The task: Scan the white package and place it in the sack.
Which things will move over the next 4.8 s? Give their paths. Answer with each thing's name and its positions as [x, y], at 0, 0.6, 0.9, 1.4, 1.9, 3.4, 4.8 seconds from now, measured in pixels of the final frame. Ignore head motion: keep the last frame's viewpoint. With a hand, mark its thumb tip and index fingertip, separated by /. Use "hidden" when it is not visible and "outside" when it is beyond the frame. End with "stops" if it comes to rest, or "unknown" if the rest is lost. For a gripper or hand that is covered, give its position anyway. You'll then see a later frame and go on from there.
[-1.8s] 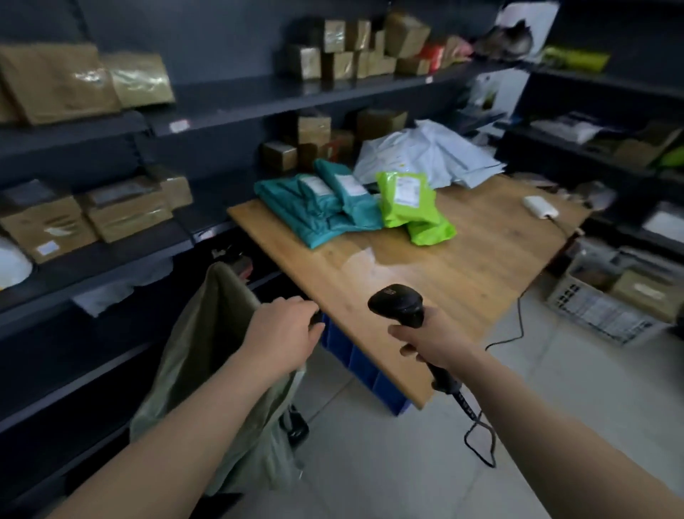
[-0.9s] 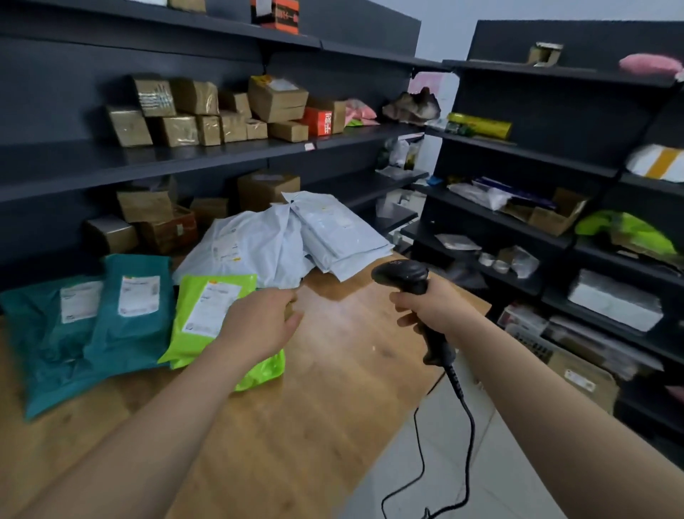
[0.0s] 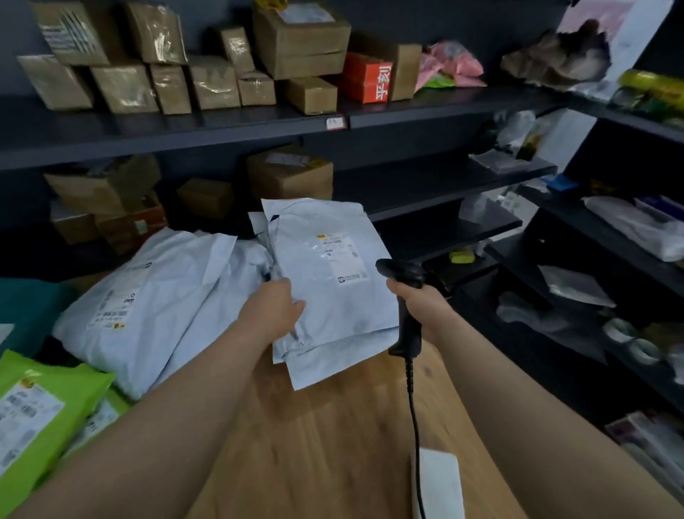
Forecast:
black barcode scanner: [408, 297] [395, 304] [375, 342] [339, 427] [251, 499] outside hidden
white mailer package: [329, 270] [328, 297] [293, 342] [237, 438] [177, 480] outside hidden
left hand: [302, 298]/[288, 296] [300, 314]/[297, 292] [266, 367]/[270, 347] [192, 436]/[202, 409] [116, 488]/[115, 484] outside unknown
right hand: [386, 282]/[392, 292] [375, 289]/[375, 296] [352, 328]/[353, 334] [302, 428]/[316, 434] [209, 498]/[229, 510] outside unknown

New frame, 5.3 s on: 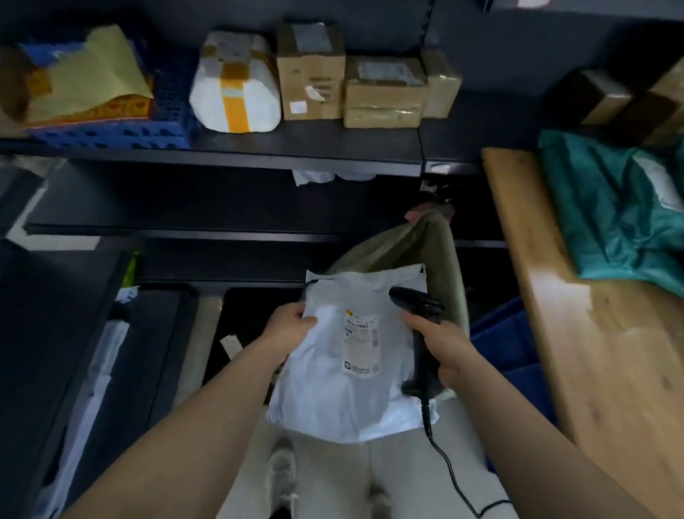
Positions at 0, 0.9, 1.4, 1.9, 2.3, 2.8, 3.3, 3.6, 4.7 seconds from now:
black barcode scanner: [422, 332] [396, 321] [393, 303] [387, 331] [487, 427] outside hidden outside outside
white mailer package: [353, 353] [346, 338] [351, 320] [358, 348] [358, 348] hidden hidden hidden hidden
green woven sack: [417, 262] [427, 301] [407, 306] [394, 311] [382, 340] stops
left hand: [313, 323]/[318, 322] [312, 317]/[306, 298] [302, 339]/[291, 304] [301, 341]/[286, 309] [363, 366]/[363, 344] outside outside outside outside
right hand: [401, 311]/[403, 322] [378, 306]/[389, 315] [379, 291]/[385, 301] [370, 325]/[375, 326] [455, 415]/[463, 426] outside outside outside outside

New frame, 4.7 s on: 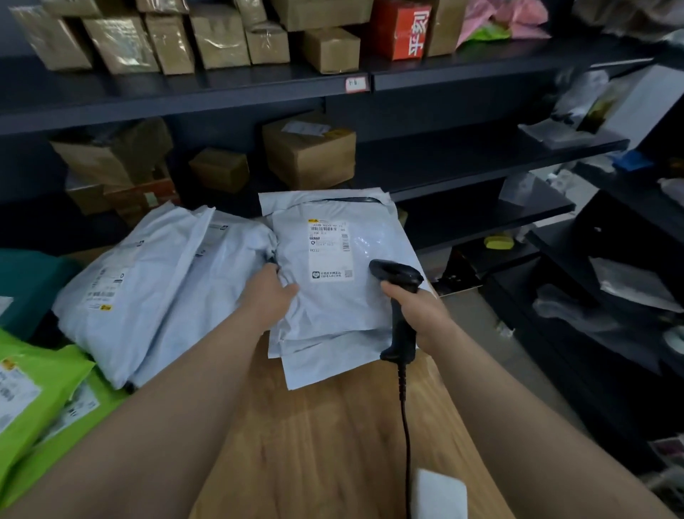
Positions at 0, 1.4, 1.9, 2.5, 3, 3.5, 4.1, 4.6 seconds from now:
black barcode scanner: [401, 302] [306, 482] outside outside outside outside hidden outside
white mailer package: [333, 265] [208, 416] [147, 455] [142, 457] outside hidden hidden outside
left hand: [295, 285]/[281, 276] [158, 430]/[153, 394] [107, 469]/[102, 425] [94, 471]/[96, 431] outside unknown
right hand: [381, 282]/[384, 293] [250, 472]/[270, 483] outside outside outside unknown

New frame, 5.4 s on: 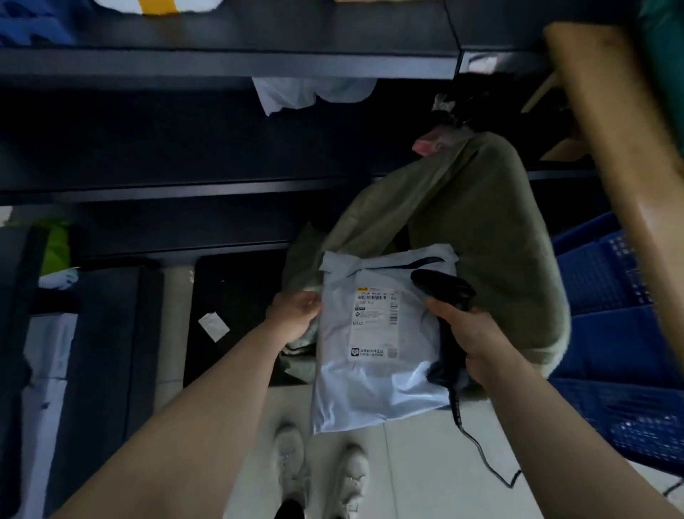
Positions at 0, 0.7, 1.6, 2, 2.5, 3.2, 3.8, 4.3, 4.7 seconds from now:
black barcode scanner: [449, 316] [424, 325] [410, 294] [437, 315] outside hidden hidden outside outside
white mailer package: [379, 337] [356, 351] [362, 292] [367, 327] hidden hidden hidden hidden hidden
green woven sack: [454, 246] [446, 266] [428, 271] [413, 283] [441, 305] stops
left hand: [322, 301]/[323, 302] [289, 284]/[273, 259] [281, 311]/[253, 273] [289, 325]/[270, 290] [625, 498]/[583, 422] unknown
right hand: [421, 297]/[427, 309] [393, 309]/[403, 320] [390, 284]/[398, 289] [411, 311]/[416, 315] outside unknown

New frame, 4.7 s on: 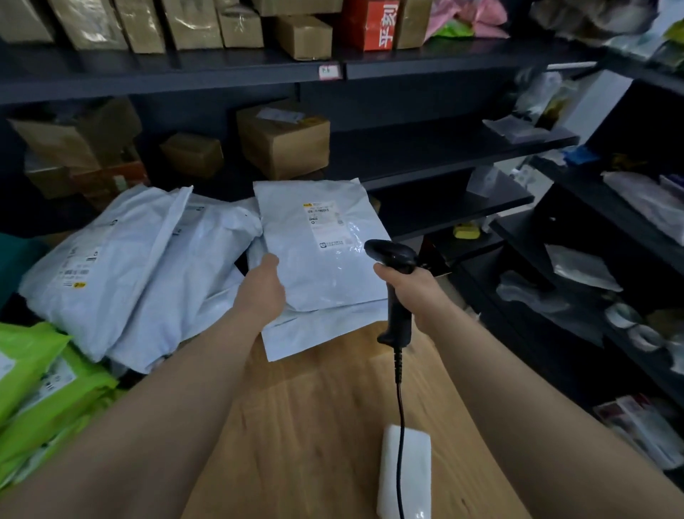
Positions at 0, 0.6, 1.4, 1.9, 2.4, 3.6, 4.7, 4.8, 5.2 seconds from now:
black barcode scanner: [398, 282] [377, 312] [333, 312] [198, 411] [170, 428] outside hidden hidden outside
white mailer package: [323, 244] [324, 324] [257, 357] [119, 390] [108, 401] outside hidden hidden outside
left hand: [278, 284]/[279, 267] [274, 325]/[254, 302] [188, 332]/[191, 314] [58, 377]/[74, 364] [40, 382]/[57, 371] outside unknown
right hand: [375, 266]/[383, 272] [353, 292]/[361, 301] [302, 314]/[308, 321] [152, 407]/[172, 421] [124, 425]/[145, 436] outside unknown

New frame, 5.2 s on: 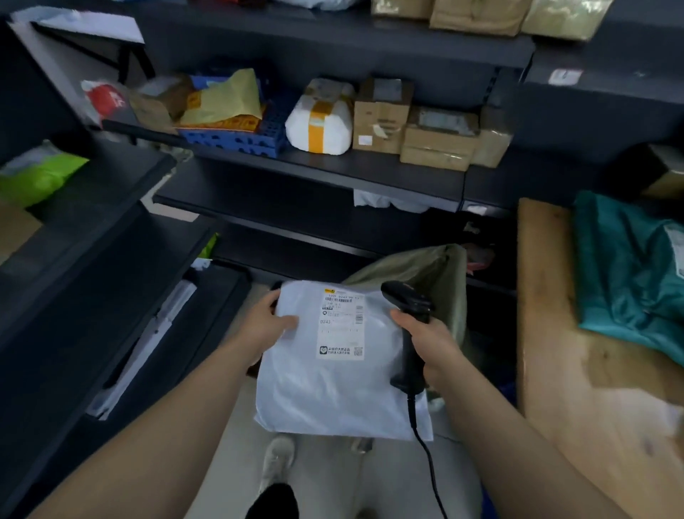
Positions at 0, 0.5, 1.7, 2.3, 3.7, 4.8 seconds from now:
black barcode scanner: [411, 326] [411, 318] [403, 310] [397, 332] hidden outside
white mailer package: [340, 358] [363, 329] [357, 324] [356, 332] hidden hidden
green woven sack: [427, 278] [427, 278] [408, 315] [399, 319] [643, 483] hidden
left hand: [297, 320]/[290, 292] [327, 295]/[336, 293] [309, 308]/[308, 278] [316, 315]/[310, 286] outside outside
right hand: [389, 310]/[394, 315] [396, 306]/[395, 313] [390, 294]/[402, 308] [384, 324]/[388, 327] unknown

